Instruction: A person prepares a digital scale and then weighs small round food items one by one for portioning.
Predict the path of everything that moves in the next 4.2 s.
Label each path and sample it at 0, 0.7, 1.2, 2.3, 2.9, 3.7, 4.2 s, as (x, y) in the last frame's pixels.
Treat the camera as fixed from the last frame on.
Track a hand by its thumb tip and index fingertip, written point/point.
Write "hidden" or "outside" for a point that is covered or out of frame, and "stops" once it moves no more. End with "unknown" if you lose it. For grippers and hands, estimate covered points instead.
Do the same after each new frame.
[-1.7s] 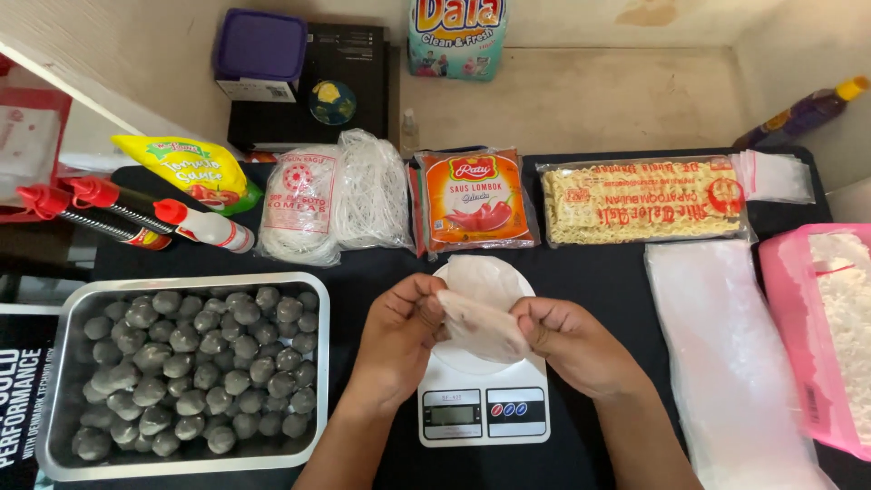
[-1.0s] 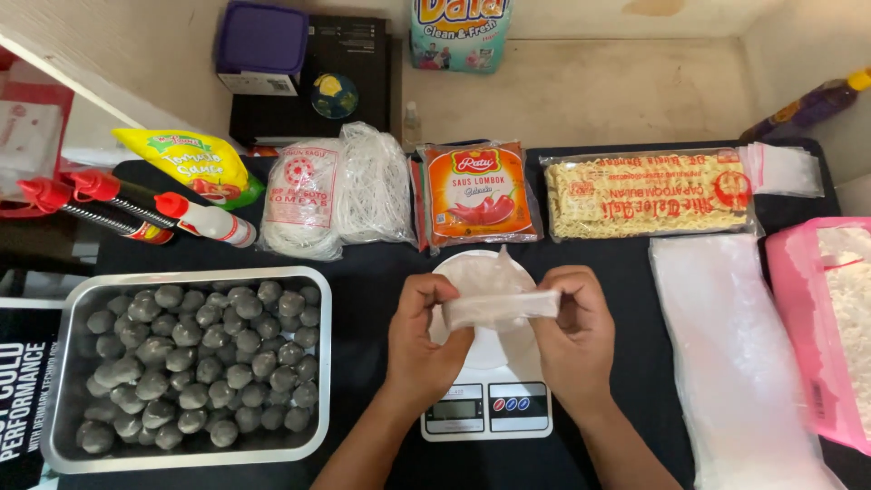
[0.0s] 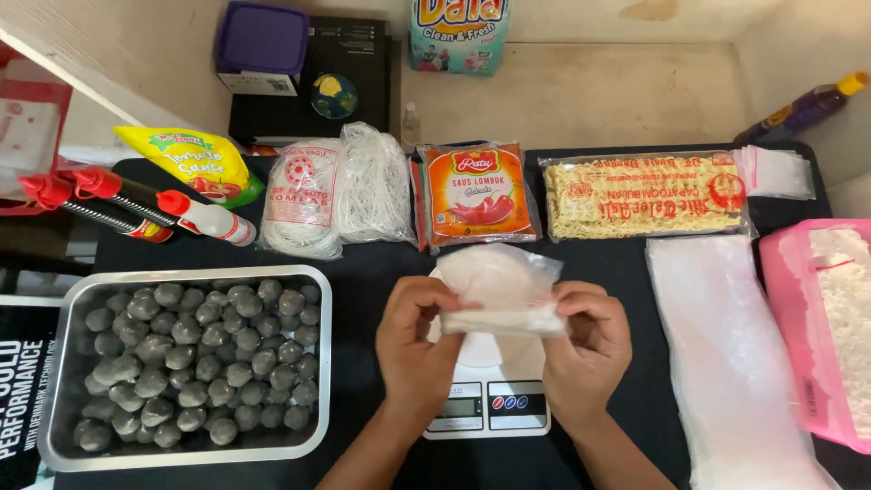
small clear plastic bag: (501, 299) (506, 336) (507, 310) (486, 315) (485, 319) (484, 312) (489, 309)
left hand: (471, 311)/(458, 306) (476, 351)/(463, 363) (470, 327)/(458, 321) (483, 364)/(453, 336) (492, 362)/(467, 305) (486, 345)/(472, 343) (493, 358)/(471, 341)
right hand: (543, 307)/(562, 314) (551, 313)/(543, 315) (528, 300)/(549, 323) (528, 290)/(522, 279) (515, 295)/(528, 293) (509, 305)/(510, 269) (532, 342)/(522, 271)

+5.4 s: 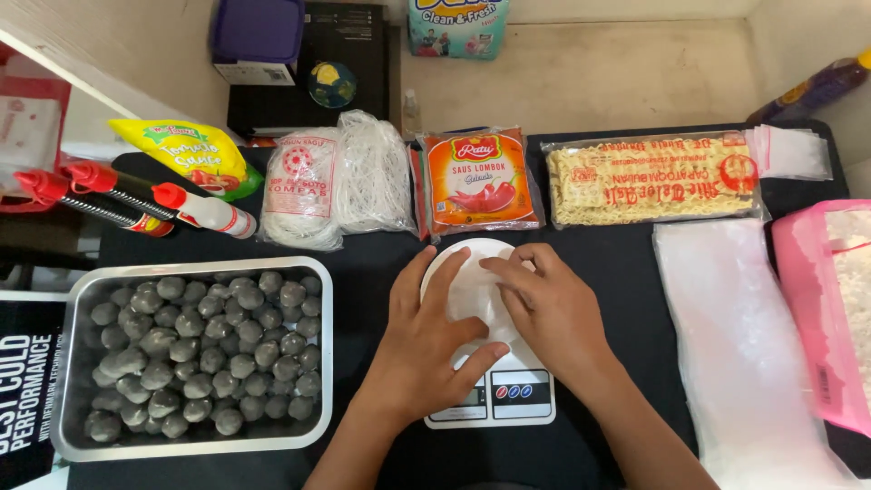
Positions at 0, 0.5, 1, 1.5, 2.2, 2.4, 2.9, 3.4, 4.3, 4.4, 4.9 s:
metal tray of dark balls: (196, 357) (196, 357) (196, 357) (196, 357) (196, 357) (196, 357) (196, 357) (196, 357) (215, 362) (227, 360) (238, 352)
left hand: (503, 346)/(483, 341) (477, 310)/(470, 276) (489, 319)/(480, 303) (506, 346)/(494, 338) (434, 304)/(427, 266) (434, 307)/(431, 273) (387, 350)/(407, 274) (366, 316)/(370, 310) (353, 309)/(337, 327) (362, 303)/(344, 309) (363, 278)/(350, 284)
right hand: (505, 285)/(485, 266) (508, 287)/(496, 273) (493, 288)/(483, 276) (499, 286)/(486, 270) (478, 365)/(497, 254) (487, 363)/(509, 248) (551, 317)/(537, 246) (546, 303)/(533, 250) (536, 298)/(526, 260) (536, 298)/(526, 259) (544, 298)/(530, 257)

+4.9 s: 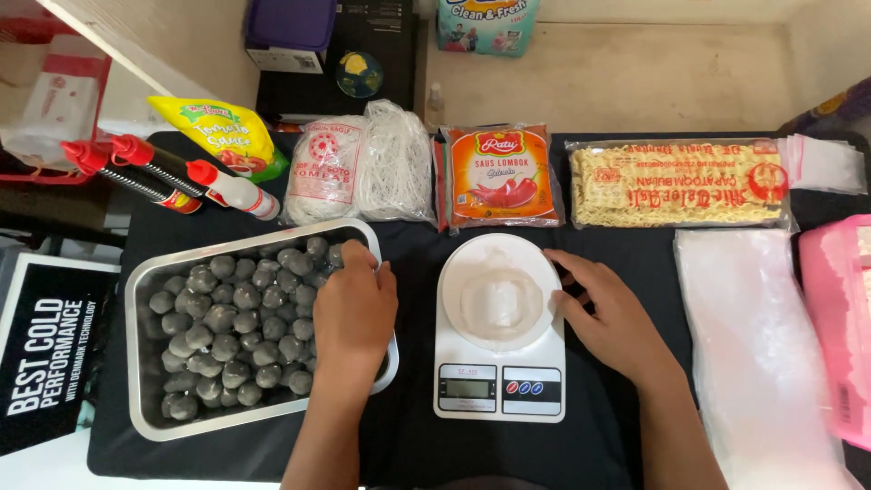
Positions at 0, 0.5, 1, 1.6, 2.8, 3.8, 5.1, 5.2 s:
dark round meatball: hidden hidden hidden (444, 278) (486, 293) stops
left hand: (382, 265)/(369, 270) (312, 269)/(314, 268) (337, 260)/(330, 236) (443, 296)/(439, 258) (496, 314)/(500, 286) (439, 289)/(451, 274) (414, 278)/(422, 254) (416, 280)/(425, 256)
right hand: (561, 295)/(549, 254) (555, 296)/(546, 256) (555, 293)/(548, 260) (563, 283)/(551, 261) (566, 282)/(541, 272) (562, 280)/(544, 260) (563, 272)/(571, 227) (563, 272)/(569, 228)

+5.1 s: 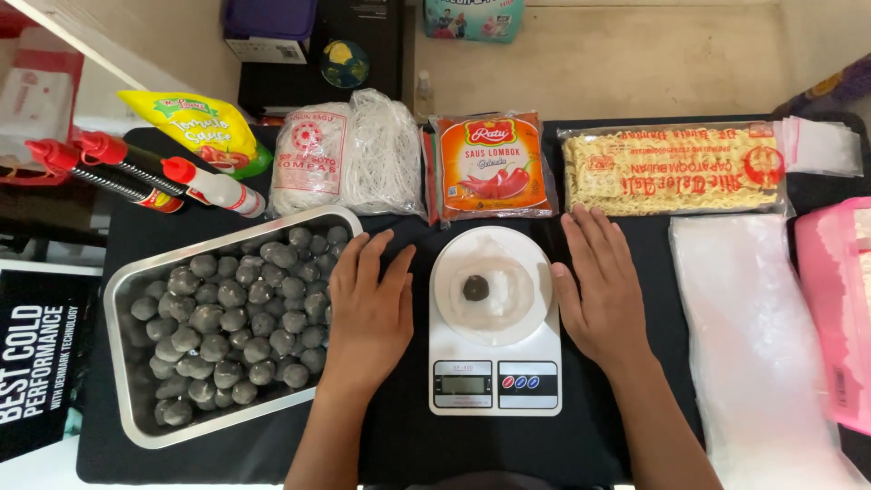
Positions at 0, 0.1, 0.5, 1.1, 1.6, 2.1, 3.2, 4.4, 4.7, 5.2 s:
dark round meatball: hidden hidden hidden hidden (385, 266) (458, 303) (439, 273) (500, 293) stops
left hand: (404, 274)/(411, 250) (406, 277)/(414, 251) (394, 271)/(397, 245) (299, 266)/(273, 249) (392, 284)/(344, 240) (459, 323)/(438, 278) (446, 292)/(435, 257) (431, 270)/(436, 242) (428, 265)/(428, 233) (436, 267)/(441, 229)

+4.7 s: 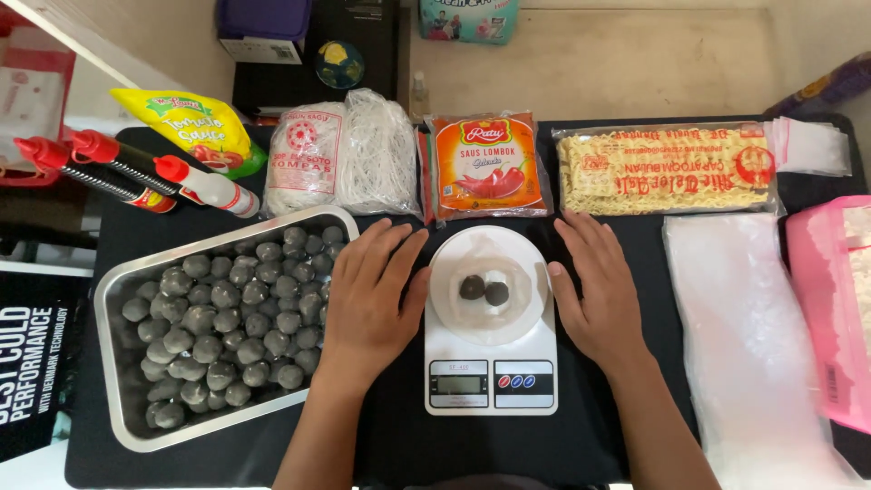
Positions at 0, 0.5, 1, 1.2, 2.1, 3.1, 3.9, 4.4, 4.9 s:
left hand: (426, 264)/(426, 232) (433, 267)/(438, 229) (435, 270)/(440, 235) (426, 270)/(431, 235) (298, 312)/(305, 286) (408, 302)/(415, 262) (411, 312)/(411, 275) stops

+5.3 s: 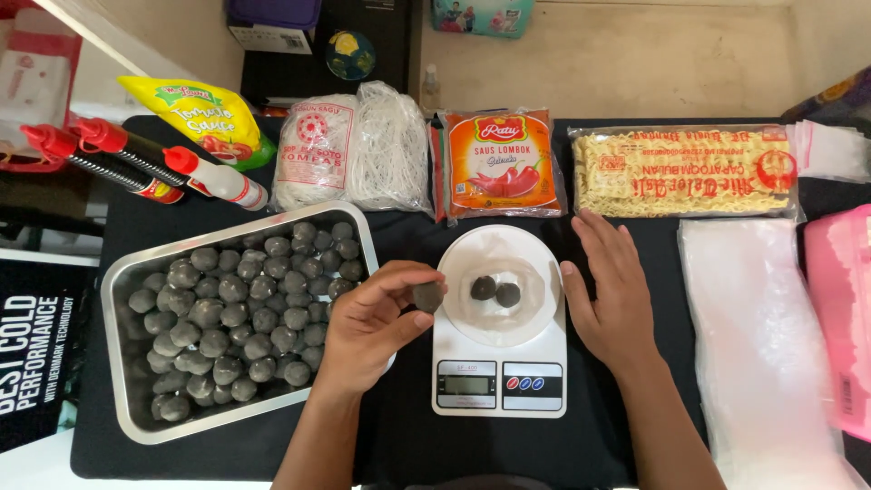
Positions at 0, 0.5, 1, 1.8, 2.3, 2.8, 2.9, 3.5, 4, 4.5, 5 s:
dark round meatball: (427, 294) (432, 296) (431, 293) (438, 293) (440, 294) stops

